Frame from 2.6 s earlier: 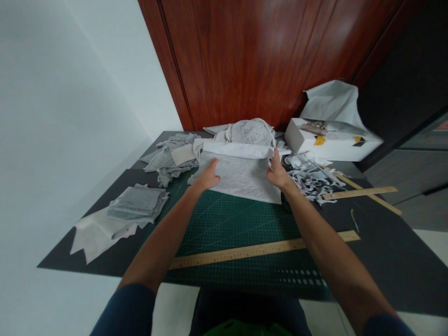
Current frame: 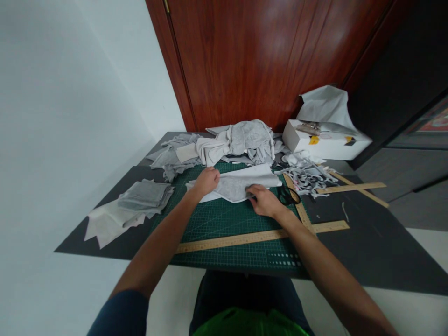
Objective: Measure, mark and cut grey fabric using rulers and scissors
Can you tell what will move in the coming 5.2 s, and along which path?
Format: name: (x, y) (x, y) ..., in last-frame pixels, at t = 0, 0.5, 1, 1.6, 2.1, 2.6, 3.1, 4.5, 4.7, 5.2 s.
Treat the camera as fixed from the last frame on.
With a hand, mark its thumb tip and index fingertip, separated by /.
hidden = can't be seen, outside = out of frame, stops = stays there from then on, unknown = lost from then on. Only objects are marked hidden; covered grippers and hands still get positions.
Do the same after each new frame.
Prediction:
grey fabric piece with white edges: (235, 183) (235, 183) (238, 203) (237, 193) stops
long wooden ruler: (262, 236) (262, 236) (262, 236) (262, 236) (262, 236) (262, 236) (261, 238) (276, 206) (279, 207) (274, 214)
left hand: (217, 179)/(219, 182) (223, 203)/(226, 196) (225, 192)/(224, 198) (230, 184)/(230, 175) (230, 187)/(229, 176) (231, 193)/(235, 185) (231, 203)/(236, 187) (220, 226)/(229, 208) (222, 242)/(232, 222) (238, 190)/(245, 190)
right hand: (252, 199)/(246, 194) (256, 188)/(253, 190) (264, 191)/(267, 201) (250, 218)/(243, 214) (253, 201)/(246, 199) (238, 229)/(234, 233) (239, 244)/(234, 238) (275, 214)/(259, 209) (269, 211)/(256, 204) (257, 205)/(250, 203)

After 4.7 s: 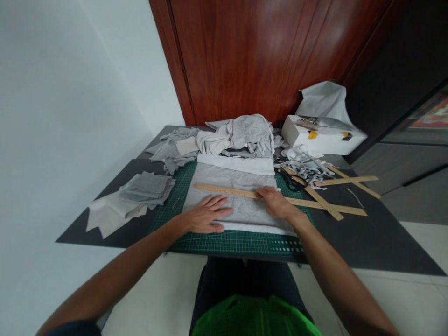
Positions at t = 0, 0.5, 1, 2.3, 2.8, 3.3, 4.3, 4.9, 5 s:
grey fabric piece with white edges: (236, 189) (236, 189) (236, 189) (236, 189) (236, 189) (239, 185) (242, 167) (245, 177) (245, 177)
long wooden ruler: (278, 199) (273, 205) (274, 203) (270, 214) (272, 218) (274, 216) (274, 216) (272, 196) (272, 197)
left hand: (224, 231)/(233, 213) (239, 182)/(245, 183) (248, 181)/(250, 173) (235, 187)/(241, 178) (238, 183)/(244, 176) (239, 182)/(244, 175) (216, 155)/(215, 146) (234, 184)/(239, 181) (234, 184)/(239, 180)
right hand: (268, 202)/(256, 196) (257, 196)/(250, 195) (251, 203)/(245, 194) (250, 216)/(245, 222) (248, 208)/(240, 212) (264, 177)/(258, 173) (266, 149)/(271, 142) (245, 190)/(243, 195) (243, 194)/(243, 196)

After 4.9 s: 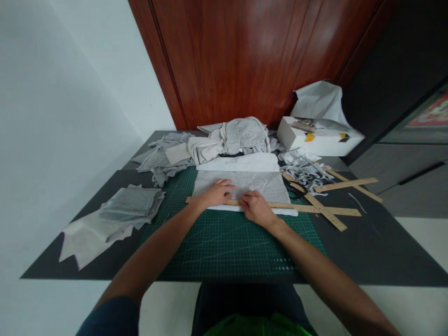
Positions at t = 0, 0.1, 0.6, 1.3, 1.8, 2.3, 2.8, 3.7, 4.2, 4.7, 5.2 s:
long wooden ruler: (272, 205) (272, 207) (280, 219) (284, 235) (283, 237) (281, 237) (284, 238) (286, 239) (286, 234) (285, 235) (282, 230)
right hand: (243, 201)/(241, 206) (241, 205)/(241, 207) (243, 220)/(242, 212) (245, 239)/(242, 225) (249, 244)/(243, 229) (250, 248)/(243, 231) (249, 248)/(243, 228) (258, 236)/(247, 236) (259, 232)/(249, 234) (266, 237)/(249, 237) (258, 229)/(249, 233)

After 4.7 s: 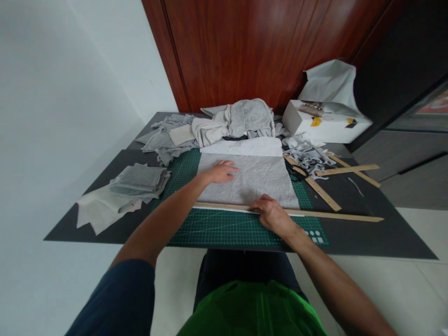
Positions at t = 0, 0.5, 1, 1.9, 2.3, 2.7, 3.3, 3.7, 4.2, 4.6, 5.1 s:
long wooden ruler: (283, 212) (280, 208) (275, 205) (278, 206) (279, 210) (281, 213) (279, 213) (279, 215) (283, 216) stops
wooden ruler: (311, 182) (311, 182) (306, 177) (317, 175) stops
left hand: (232, 177)/(239, 171) (235, 176)/(242, 169) (246, 188)/(249, 180) (234, 180)/(242, 177) (232, 184)/(241, 179) (232, 183)/(241, 178) (233, 182)/(240, 177) (232, 183)/(241, 178) (204, 169)/(211, 165) (200, 174)/(204, 167) (194, 169)/(201, 163)
right hand: (265, 213)/(249, 213) (257, 206)/(249, 210) (308, 184)/(307, 180) (253, 200)/(247, 205) (242, 218)/(233, 213) (242, 224)/(233, 214) (243, 224)/(234, 213) (244, 225)/(235, 215) (243, 226)/(236, 216) (243, 227)/(236, 217) (244, 230)/(236, 218)

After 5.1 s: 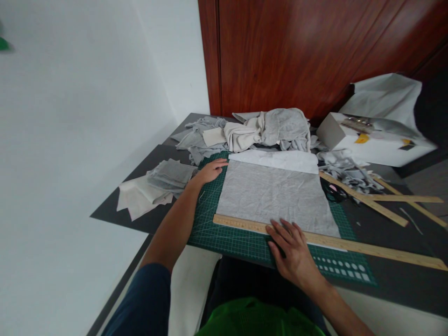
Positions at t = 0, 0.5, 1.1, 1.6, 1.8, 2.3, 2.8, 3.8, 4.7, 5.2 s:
long wooden ruler: (318, 240) (320, 240) (320, 241) (320, 241) (319, 241) (319, 240) (318, 240) (321, 236) (327, 242) (326, 241)
left hand: (223, 170)/(230, 165) (228, 182)/(230, 169) (227, 183)/(228, 169) (226, 183)/(228, 169) (226, 183)/(228, 169) (226, 183)/(227, 168) (232, 177)/(235, 164) (287, 208)/(295, 196) (227, 188)/(230, 186) (225, 197)/(229, 192)
right hand: (273, 243)/(265, 228) (271, 245)/(265, 228) (271, 247)/(264, 229) (271, 247)/(264, 229) (271, 247)/(263, 230) (271, 246)/(263, 229) (273, 243)/(265, 229) (288, 231)/(276, 221) (302, 237)/(295, 237) (301, 235)/(290, 232)

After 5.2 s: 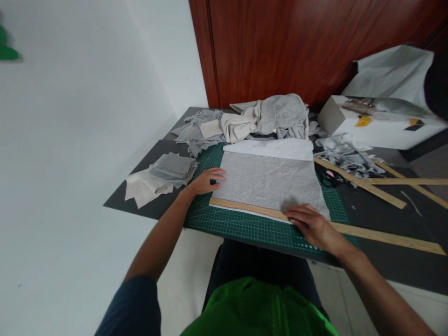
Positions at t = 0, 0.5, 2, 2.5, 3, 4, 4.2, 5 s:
long wooden ruler: (315, 223) (314, 223) (307, 217) (306, 215) (313, 218) (304, 215) (302, 213) (297, 212)
left hand: (221, 187)/(226, 181) (221, 187)/(226, 182) (223, 198)/(224, 199) (222, 198)/(223, 197) (225, 208)/(233, 205) (243, 206)/(251, 207) (250, 209)/(253, 210) (256, 203)/(251, 207)
right hand: (292, 219)/(282, 216) (302, 223)/(279, 214) (319, 220)/(312, 214) (320, 217)/(312, 215) (322, 225)/(309, 216) (313, 225)/(307, 222) (300, 222)/(301, 217) (290, 200)/(283, 195)

